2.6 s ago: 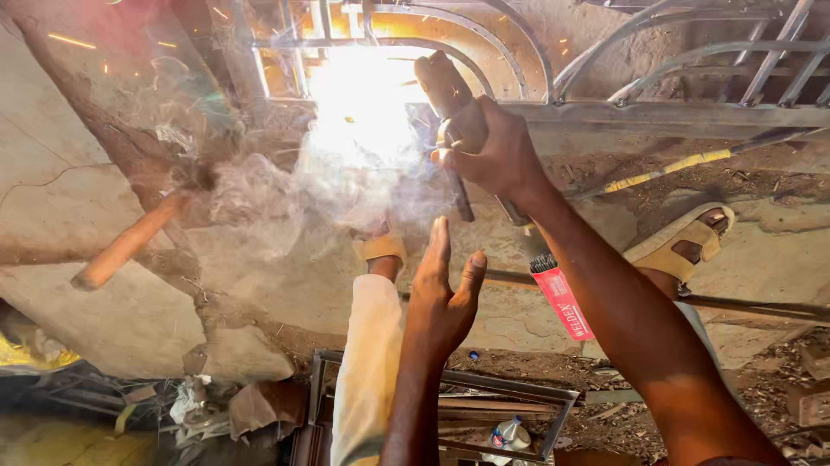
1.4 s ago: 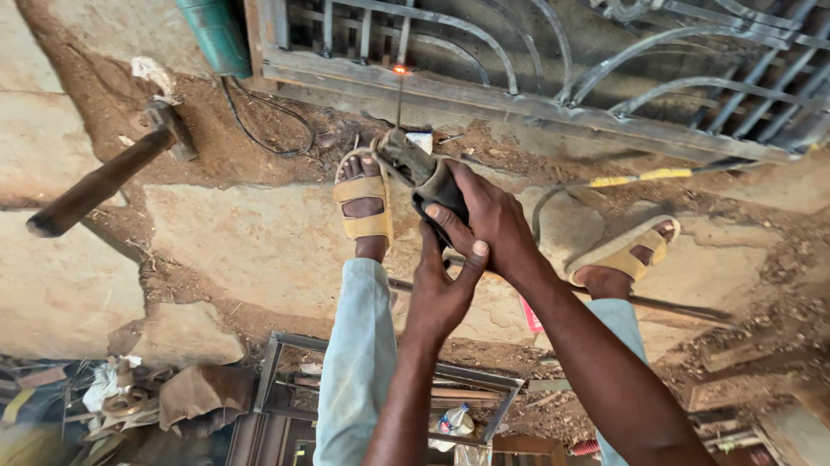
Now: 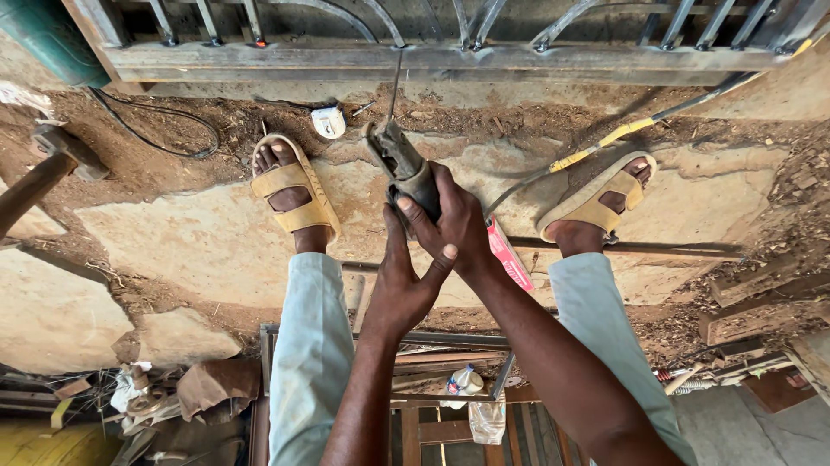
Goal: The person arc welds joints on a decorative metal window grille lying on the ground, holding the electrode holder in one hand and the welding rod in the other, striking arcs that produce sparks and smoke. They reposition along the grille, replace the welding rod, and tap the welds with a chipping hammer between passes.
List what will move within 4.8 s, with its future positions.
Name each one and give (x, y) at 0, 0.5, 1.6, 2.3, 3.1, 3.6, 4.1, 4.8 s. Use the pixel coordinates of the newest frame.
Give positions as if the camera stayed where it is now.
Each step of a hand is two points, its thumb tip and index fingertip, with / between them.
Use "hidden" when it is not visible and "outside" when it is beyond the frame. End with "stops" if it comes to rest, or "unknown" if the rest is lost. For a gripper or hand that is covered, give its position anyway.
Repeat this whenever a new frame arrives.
electrode holder with welding rod: (409, 177) (412, 169) (416, 170) (449, 187) (516, 229) (601, 109) (602, 87) outside
welding cable with yellow tape: (603, 142) (603, 142) (603, 142) (603, 142) (666, 175) (695, 178) (692, 177) (675, 152)
left hand: (454, 250)/(382, 208) (453, 249)/(398, 197) (444, 247)/(423, 207) (452, 253)/(416, 194) (533, 283)/(501, 220) (620, 154)/(573, 92) (626, 122)/(577, 71) (699, 39)/outside
right hand: (400, 202)/(422, 166) (404, 193)/(423, 165) (423, 187)/(422, 161) (442, 219)/(460, 183) (533, 282)/(532, 238) (644, 267)/(677, 231) (655, 258)/(687, 224) (670, 242)/(692, 208)

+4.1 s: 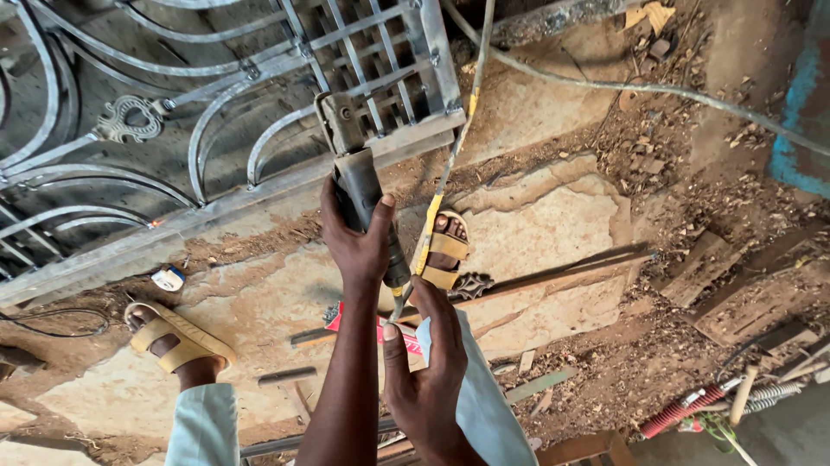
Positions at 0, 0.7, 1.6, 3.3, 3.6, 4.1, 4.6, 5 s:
electrode holder with welding rod: (357, 179) (331, 95) (451, 214) (758, 175) (744, 136) (747, 103) outside outside
welding cable with yellow tape: (429, 233) (418, 213) (489, 118) (716, 107) (722, 89) (716, 75) (661, 104) (661, 102)
left hand: (389, 197)/(334, 173) (365, 133)/(282, 84) (460, 269)/(412, 200) outside outside outside (462, 58)/(454, 32) (457, 65)/(436, 28)
right hand: (391, 325)/(420, 282) (392, 308)/(418, 266) (431, 258)/(439, 259) (734, 171)/(796, 132) (706, 147)/(766, 113) (710, 116)/(773, 57) (459, 22)/outside (440, 15)/outside

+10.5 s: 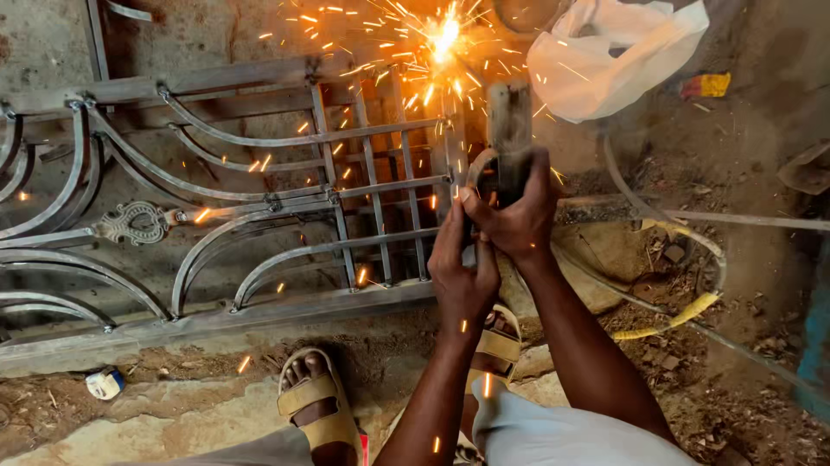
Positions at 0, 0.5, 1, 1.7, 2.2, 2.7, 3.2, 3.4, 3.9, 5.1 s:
electrode holder with welding rod: (508, 155) (505, 154) (513, 158) (516, 156) (511, 155) (506, 155) (509, 154) (501, 155) (499, 153) (505, 134)
left hand: (483, 235)/(459, 192) (480, 232)/(458, 193) (484, 232)/(463, 192) (483, 234)/(464, 194) (483, 236)/(464, 194) (480, 231)/(459, 190) (480, 230)/(460, 191) (478, 231)/(455, 195) (477, 231)/(454, 195) (501, 231)/(457, 190)
right hand: (467, 191)/(505, 160) (463, 187)/(509, 156) (467, 190)/(514, 158) (470, 189)/(517, 156) (467, 191)/(511, 158) (465, 188)/(511, 155) (465, 187)/(512, 159) (460, 190)/(503, 157) (459, 189)/(505, 157) (466, 168)/(512, 125)

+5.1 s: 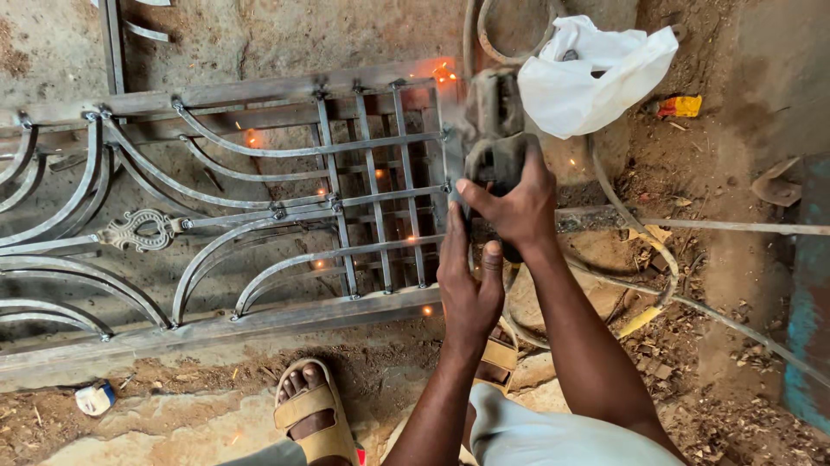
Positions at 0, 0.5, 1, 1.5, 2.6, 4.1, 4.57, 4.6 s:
right hand: (462, 181)/(504, 141) (460, 186)/(496, 150) (462, 189)/(501, 158) (457, 184)/(494, 149) (468, 183)/(507, 152) (462, 182)/(506, 147) (460, 187)/(500, 150) (460, 187)/(499, 150)

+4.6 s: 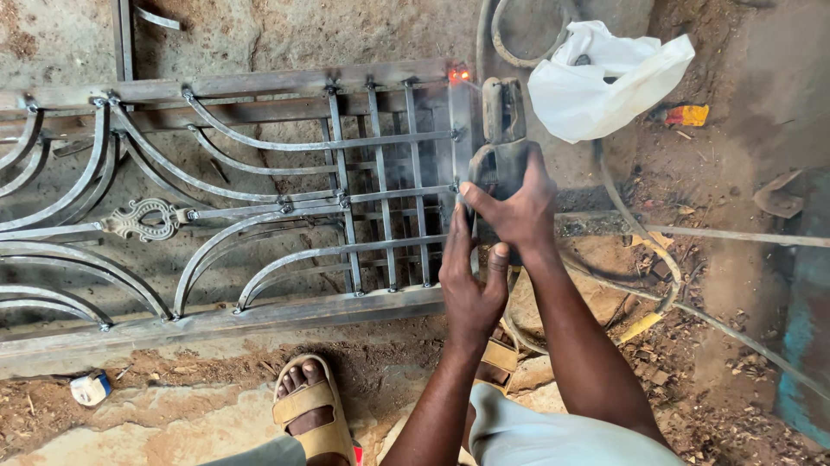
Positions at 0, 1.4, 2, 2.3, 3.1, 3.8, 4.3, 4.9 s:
electrode holder with welding rod: (503, 154) (512, 154) (514, 156) (506, 153) (501, 155) (525, 153) (537, 155) (508, 147)
left hand: (504, 243)/(460, 206) (506, 243)/(461, 202) (505, 242)/(461, 202) (505, 243)/(461, 203) (505, 240)/(459, 203) (517, 245)/(476, 204) (520, 253)/(480, 204) (525, 248)/(471, 204)
right hand: (466, 188)/(507, 152) (470, 182)/(509, 155) (469, 187)/(490, 153) (467, 181)/(511, 150) (461, 185)/(511, 146) (503, 166)/(508, 152) (510, 149)/(513, 136) (471, 181)/(509, 141)

